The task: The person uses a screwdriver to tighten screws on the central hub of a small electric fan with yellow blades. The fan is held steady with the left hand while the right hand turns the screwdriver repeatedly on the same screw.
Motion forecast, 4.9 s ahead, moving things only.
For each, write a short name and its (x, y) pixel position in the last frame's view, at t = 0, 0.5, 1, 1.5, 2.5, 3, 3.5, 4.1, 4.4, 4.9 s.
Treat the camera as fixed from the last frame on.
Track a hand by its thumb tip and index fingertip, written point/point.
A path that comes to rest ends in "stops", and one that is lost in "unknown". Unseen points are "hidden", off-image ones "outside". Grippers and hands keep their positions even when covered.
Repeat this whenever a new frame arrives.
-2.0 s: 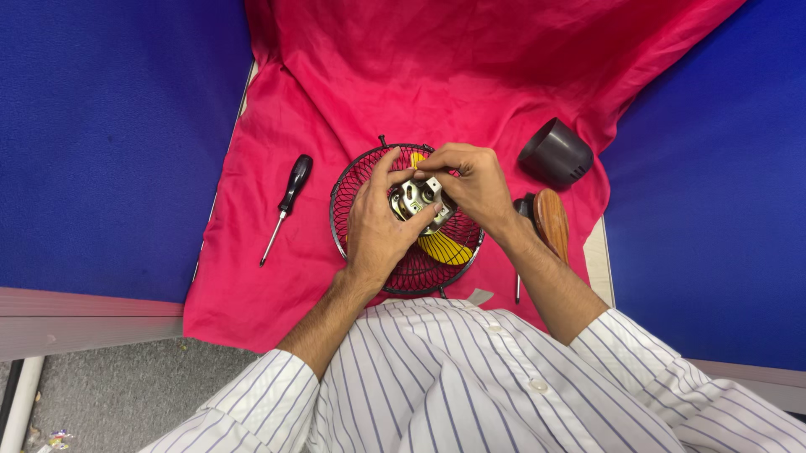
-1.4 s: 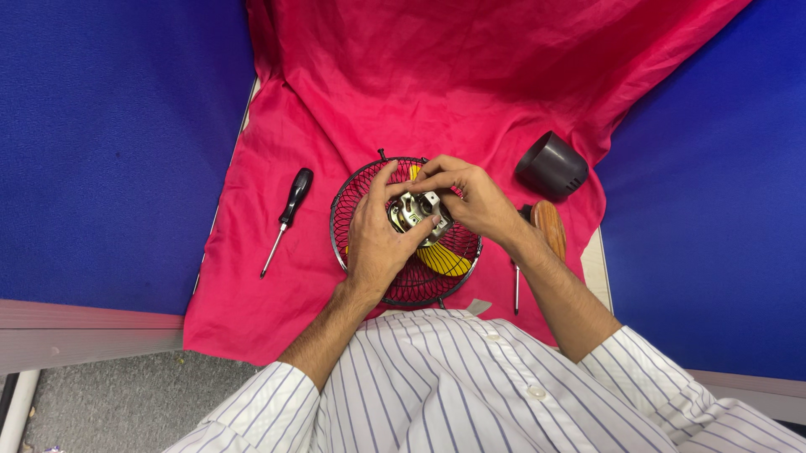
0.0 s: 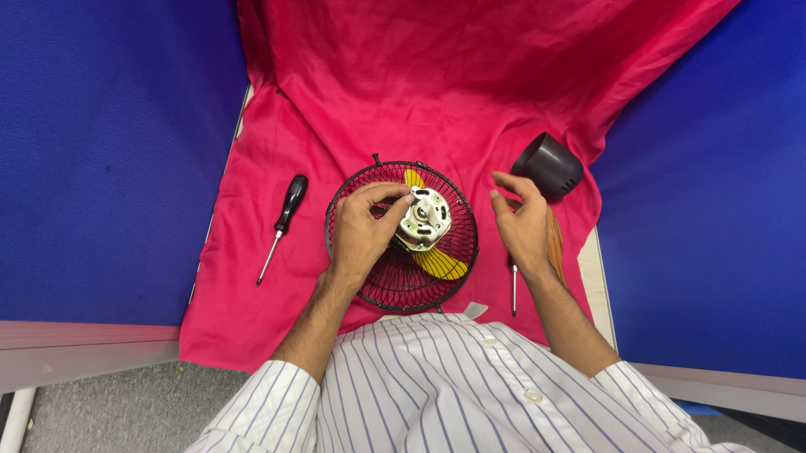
large black-handled screwdriver: (514, 269) (514, 269) (543, 89) (458, 107) (448, 130) (444, 127) (446, 130) (439, 129) stops
right hand: (489, 195)/(491, 175) (502, 242)/(523, 217) (526, 99)/(595, 37) (450, 120)/(502, 44) (426, 137)/(488, 59) (434, 138)/(480, 63) (427, 145)/(465, 65) (420, 149)/(447, 73) (408, 154)/(435, 77) (420, 152)/(444, 82)

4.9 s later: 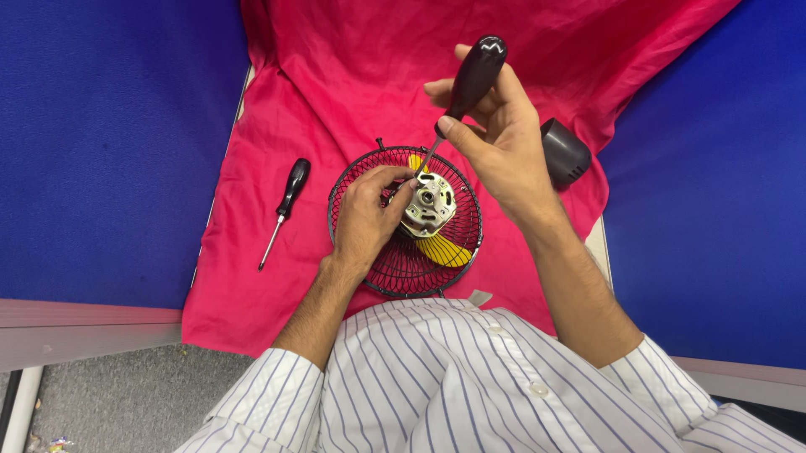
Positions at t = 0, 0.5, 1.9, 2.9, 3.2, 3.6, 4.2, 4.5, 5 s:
right hand: (438, 127)/(465, 53) (438, 132)/(458, 68) (429, 119)/(453, 61) (429, 131)/(448, 62) (428, 120)/(447, 60) (423, 119)/(455, 59) (430, 130)/(442, 72) (419, 128)/(435, 79) (422, 129)/(431, 87)

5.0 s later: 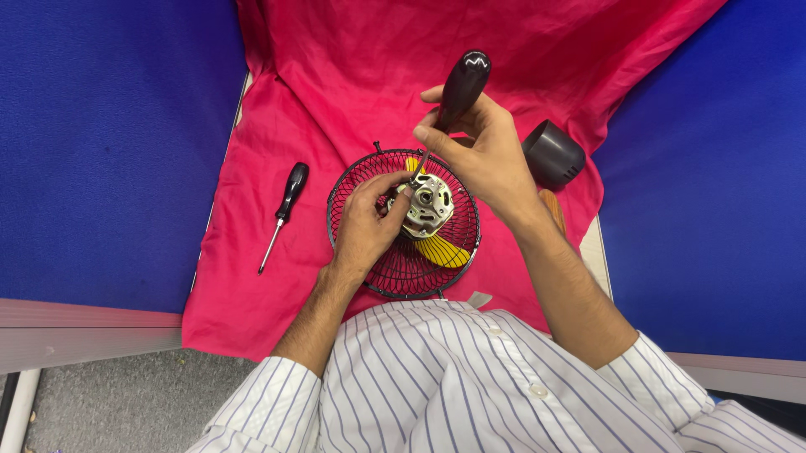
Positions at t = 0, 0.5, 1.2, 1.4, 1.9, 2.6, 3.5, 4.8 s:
right hand: (420, 138)/(428, 96) (437, 102)/(492, 10) (453, 96)/(481, 25) (442, 94)/(481, 37) (457, 89)/(474, 41) (446, 99)/(465, 55) (447, 98)/(472, 51) (451, 97)/(476, 53)

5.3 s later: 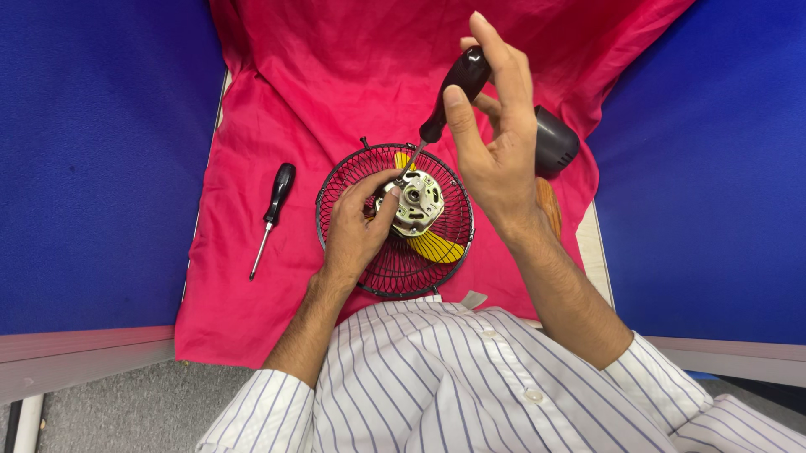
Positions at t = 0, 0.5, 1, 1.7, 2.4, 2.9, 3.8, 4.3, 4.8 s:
large black-handled screwdriver: (447, 104) (438, 109) (431, 123) (433, 107) (441, 110) (437, 106) (440, 110) (438, 115) (440, 118)
left hand: (395, 192)/(396, 171) (396, 192)/(395, 172) (397, 194)/(396, 173) (393, 192)/(396, 173) (392, 193)/(392, 171) (391, 191)/(380, 168) (391, 191)/(382, 168) (396, 193)/(392, 168) (390, 192)/(389, 169)
right hand: (448, 90)/(476, 28) (424, 100)/(448, 48) (420, 111)/(435, 57) (436, 99)/(454, 23) (427, 98)/(456, 37) (439, 105)/(461, 24) (436, 107)/(470, 30) (423, 108)/(463, 39) (420, 107)/(459, 40)

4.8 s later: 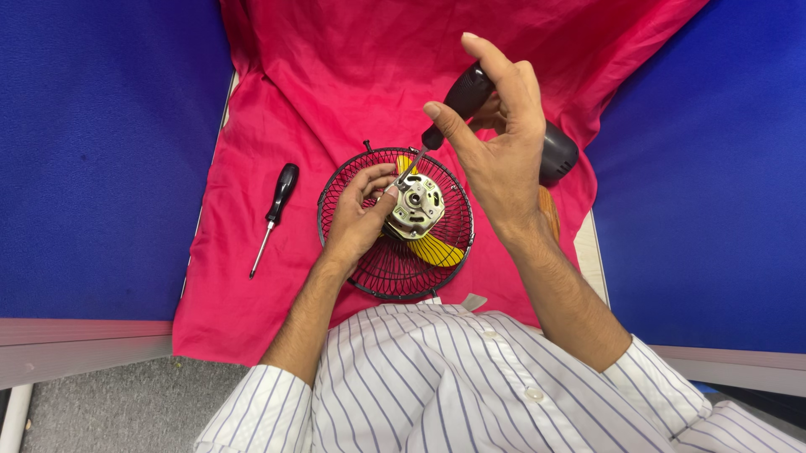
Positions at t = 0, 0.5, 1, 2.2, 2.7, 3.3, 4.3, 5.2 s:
left hand: (395, 191)/(393, 169) (393, 189)/(387, 168) (392, 187)/(389, 168) (394, 188)/(375, 170) (392, 188)/(381, 170) (392, 187)/(387, 169) (393, 187)/(389, 171) (396, 187)/(393, 171)

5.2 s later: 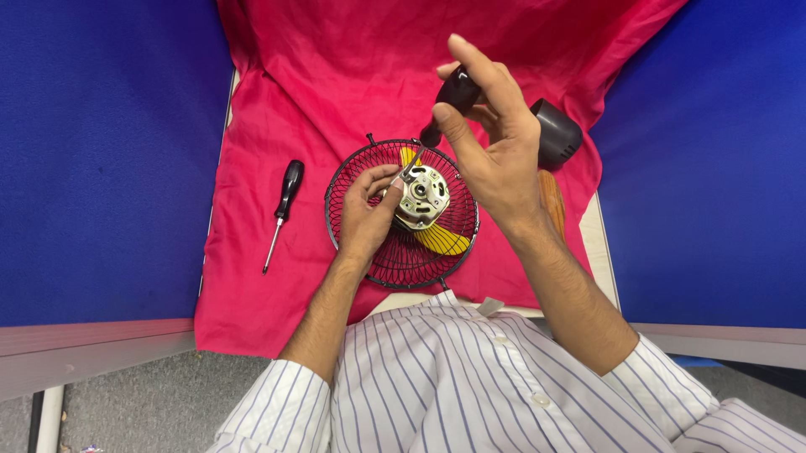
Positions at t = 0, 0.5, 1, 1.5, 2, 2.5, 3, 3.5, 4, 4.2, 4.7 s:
large black-handled screwdriver: (445, 113) (454, 118) (445, 119) (461, 103) (441, 112) (447, 101) (452, 109) (447, 117) (449, 112) (449, 106) (444, 117)
right hand: (438, 109)/(464, 45) (440, 115)/(459, 55) (428, 122)/(442, 60) (449, 110)/(474, 25) (430, 127)/(430, 73) (450, 104)/(452, 51) (456, 96)/(461, 50) (439, 98)/(455, 56) (450, 100)/(466, 54) (463, 102)/(475, 53) (450, 113)/(458, 62)

